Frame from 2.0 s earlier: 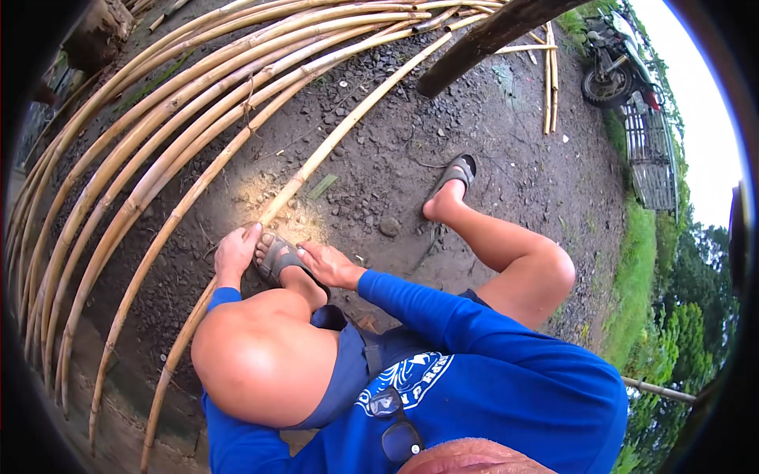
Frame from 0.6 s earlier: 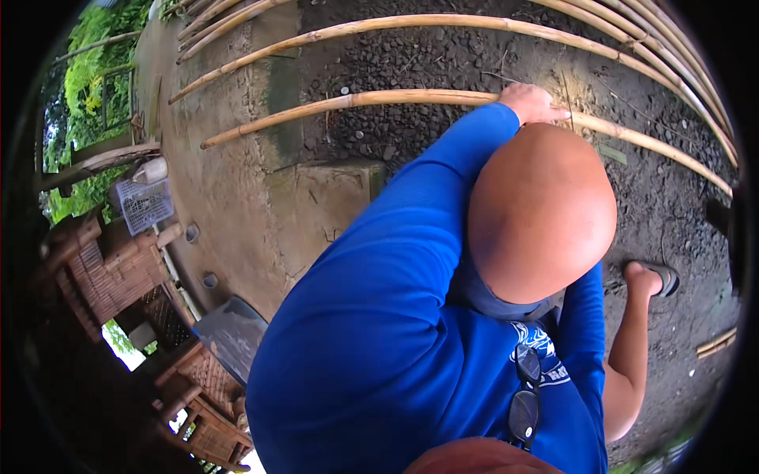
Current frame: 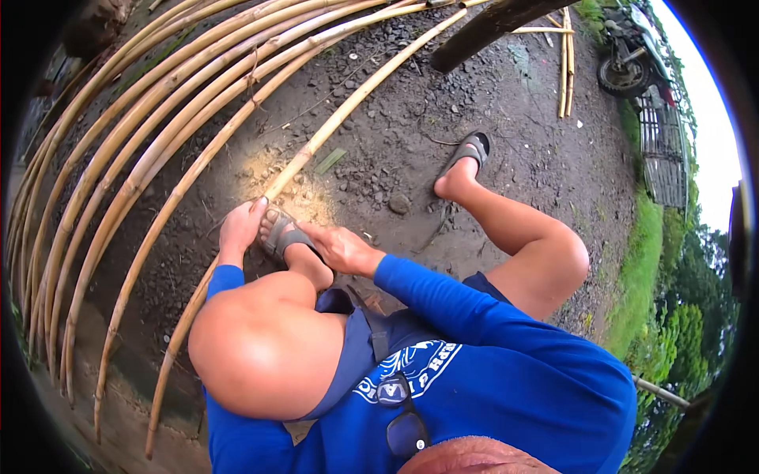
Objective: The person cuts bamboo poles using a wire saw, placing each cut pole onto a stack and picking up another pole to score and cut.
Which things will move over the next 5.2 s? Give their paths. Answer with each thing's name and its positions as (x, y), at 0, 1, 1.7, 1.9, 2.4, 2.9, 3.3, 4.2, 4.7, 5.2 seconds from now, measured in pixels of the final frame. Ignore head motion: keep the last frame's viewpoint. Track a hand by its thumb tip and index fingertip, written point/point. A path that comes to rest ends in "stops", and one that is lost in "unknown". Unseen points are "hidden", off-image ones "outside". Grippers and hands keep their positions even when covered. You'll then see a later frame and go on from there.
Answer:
long bamboo pole: (291, 171) (279, 187) (285, 187) stops
thin wire saw blade: (280, 211) (281, 211) (287, 208) (277, 209) (273, 194) (275, 198) (277, 201) (276, 202) (278, 204) (277, 198)
left hand: (264, 199)/(259, 214) (269, 222)/(261, 223) (272, 223)/(264, 221) (274, 223)/(266, 220) (279, 226)/(271, 225) (280, 229)/(270, 231) (281, 230)/(272, 230) (268, 216)/(251, 213) (275, 217)/(259, 221) (275, 219)/(260, 221)
right hand: (314, 239)/(300, 222) (324, 241)/(311, 226) (319, 239)/(309, 223) (312, 231)/(302, 216) (307, 224)/(295, 209) (305, 227)/(293, 212) (309, 231)/(298, 216) (303, 225)/(290, 210) (310, 231)/(297, 215) (303, 228)/(288, 211)

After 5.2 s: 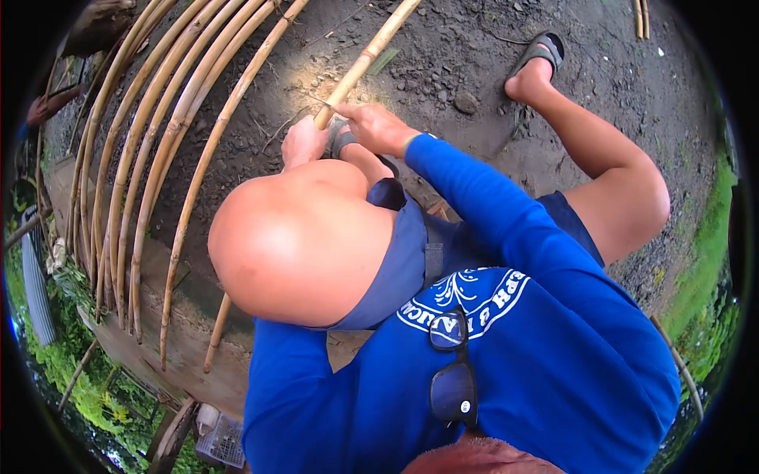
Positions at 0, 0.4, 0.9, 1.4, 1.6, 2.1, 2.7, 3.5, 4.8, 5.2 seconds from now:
long bamboo pole: (339, 94) (342, 94) (343, 99) (337, 101) (337, 97) (343, 97) (299, 86) (339, 97) (352, 99) (356, 102)
thin wire saw blade: (324, 103) (323, 99) (332, 109) (330, 115) (348, 116) (346, 111) (286, 100) (329, 94) (358, 135) (353, 133)
left hand: (328, 126)/(314, 130) (330, 131)/(322, 132) (331, 136)/(328, 136) (333, 142)/(327, 144) (331, 138)/(324, 141) (337, 142)/(339, 139) (305, 123)/(299, 125) (335, 130)/(313, 129) (344, 133)/(354, 164) (344, 133)/(354, 163)
right hand: (354, 130)/(338, 115) (358, 123)/(341, 108) (369, 132)/(352, 116) (369, 139)/(352, 117) (400, 156)/(381, 133) (391, 147)/(372, 123) (332, 115)/(308, 97) (387, 132)/(368, 112) (414, 167)/(393, 145) (409, 162)/(387, 141)

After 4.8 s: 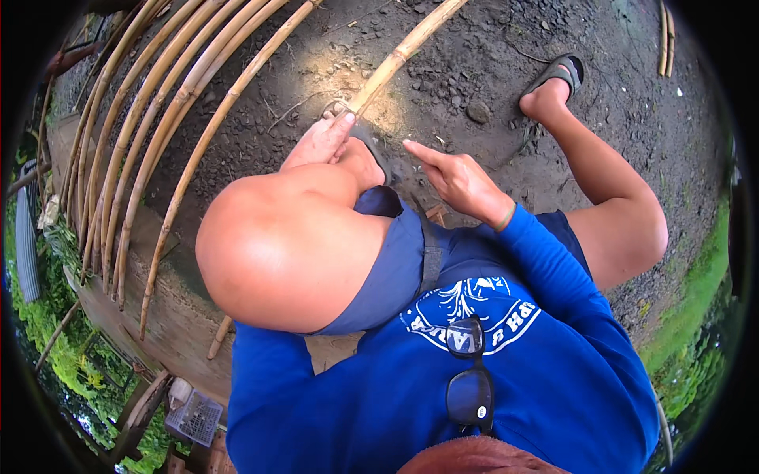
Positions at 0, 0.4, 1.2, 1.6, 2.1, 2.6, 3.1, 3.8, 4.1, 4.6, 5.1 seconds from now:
long bamboo pole: (371, 88) (374, 91) (372, 99) (369, 96) (361, 98) (363, 97) (363, 93) (358, 74) (363, 75) (361, 68) (355, 71)
thin wire saw blade: (372, 124) (367, 123) (354, 107) (356, 106) (358, 118) (373, 125) (378, 124) (335, 103) (362, 116) (360, 109) (344, 105)
left hand: (358, 121)/(363, 154) (358, 121)/(364, 152) (367, 134)/(368, 145) (368, 136)/(367, 144) (364, 138)/(364, 145) (365, 139)/(365, 143) (365, 137)/(363, 139) (340, 107)/(343, 134) (344, 109)/(349, 135) stops
right hand: (423, 165)/(405, 140) (419, 159)/(400, 135) (406, 147)/(388, 124) (407, 146)/(389, 122) (410, 155)/(394, 131) (430, 168)/(411, 142) (436, 168)/(418, 142) (372, 128)/(356, 111) (409, 154)/(390, 132) (411, 147)/(393, 127) (390, 142)/(372, 123)

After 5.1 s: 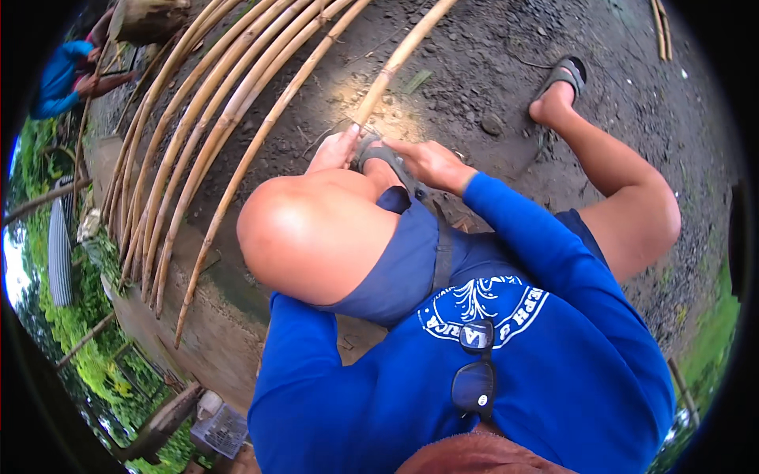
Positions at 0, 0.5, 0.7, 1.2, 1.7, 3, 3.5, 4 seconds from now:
long bamboo pole: (371, 98) (373, 109) (370, 113) (388, 121) (387, 123) (386, 126) (389, 125) (392, 122)
thin wire saw blade: (365, 129) (366, 129) (383, 140) (387, 145) (391, 148) (403, 136) (388, 142) (387, 139)
left hand: (362, 128)/(371, 150) (370, 145)/(368, 149) (365, 151)/(364, 152) (379, 162)/(383, 157) (380, 163)/(383, 158) (381, 161)/(381, 159) (375, 138)/(380, 158) (379, 136)/(382, 161)
right hand: (409, 159)/(392, 144) (405, 154)/(388, 137) (423, 171)/(406, 151) (427, 177)/(409, 158) (432, 177)/(414, 160) (432, 167)/(423, 148) (425, 173)/(413, 152) (419, 172)/(407, 153)

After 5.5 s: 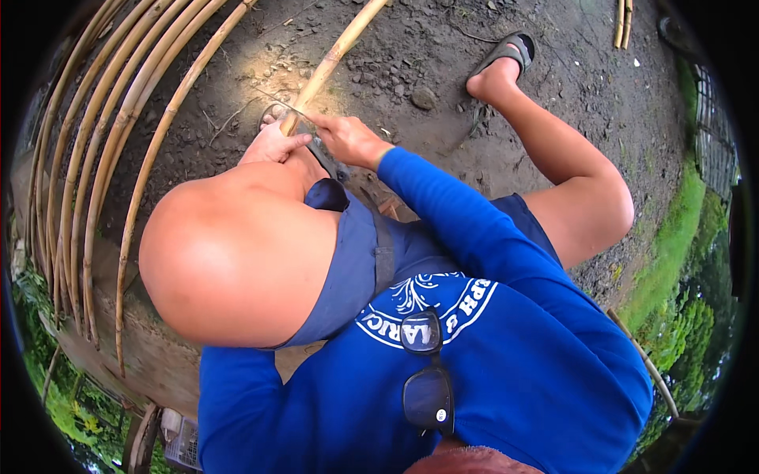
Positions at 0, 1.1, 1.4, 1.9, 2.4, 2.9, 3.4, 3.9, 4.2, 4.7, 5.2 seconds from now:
long bamboo pole: (306, 96) (307, 97) (304, 102) (309, 99) (309, 103) (316, 97) stops
thin wire saw blade: (283, 103) (314, 99) (291, 111) (287, 104) (305, 122) (308, 111) (299, 106) (300, 104) (307, 110) (300, 108) (303, 114)
left hand: (310, 124)/(303, 134) (304, 140)/(293, 143) (307, 135)/(295, 142) (308, 136)/(296, 143) (307, 142)/(297, 144) (309, 138)/(301, 139) (307, 142)/(307, 140) (303, 141)/(302, 141) (309, 135)/(301, 137) (307, 136)/(298, 137) (303, 142)/(296, 143)
right hand: (330, 134)/(320, 119) (364, 140)/(360, 117) (338, 147)/(330, 123) (330, 143)/(318, 125) (354, 158)/(341, 137) (356, 149)/(342, 129) (345, 139)/(328, 119) (346, 139)/(331, 120) (356, 146)/(341, 126) (348, 142)/(332, 122) (354, 146)/(336, 124)

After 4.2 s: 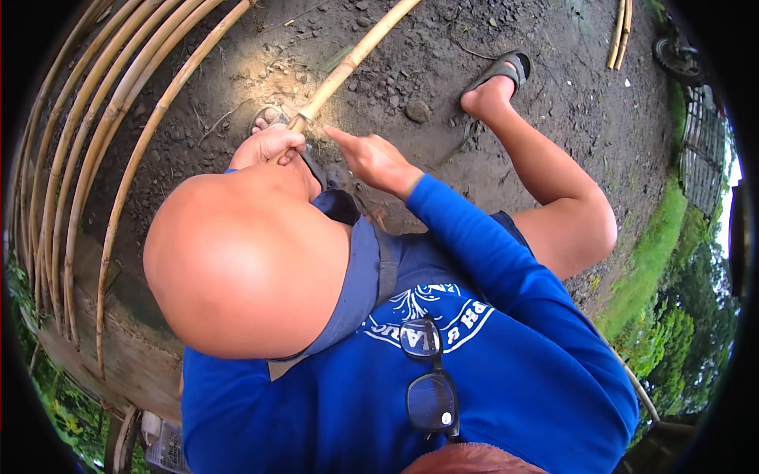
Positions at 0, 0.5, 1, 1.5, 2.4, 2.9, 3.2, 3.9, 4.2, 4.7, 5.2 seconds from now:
long bamboo pole: (319, 100) (312, 100) (314, 103) (310, 99) (309, 98) (303, 102) (297, 105) (301, 105) (300, 106) (302, 102) (306, 102)
thin wire saw blade: (302, 116) (295, 114) (299, 121) (310, 129) (304, 114) (283, 110) (289, 112) (308, 124) (308, 128) (295, 116) (302, 122)
left hand: (303, 142)/(295, 144) (300, 143)/(291, 144) (296, 148)/(288, 149) (295, 147)/(289, 146) (305, 143)/(296, 141) (297, 150)/(291, 142) (295, 149)/(296, 137) (289, 152)/(297, 140) (288, 151)/(289, 143) (284, 156)/(293, 144) (294, 146)/(293, 148)
right hand: (350, 156)/(336, 135) (342, 152)/(327, 130) (348, 156)/(330, 133) (363, 172)/(343, 148) (351, 154)/(340, 134) (330, 140)/(319, 126) (340, 152)/(327, 133) (361, 160)/(346, 138) (357, 164)/(343, 143) (344, 153)/(331, 136) (361, 157)/(350, 137)

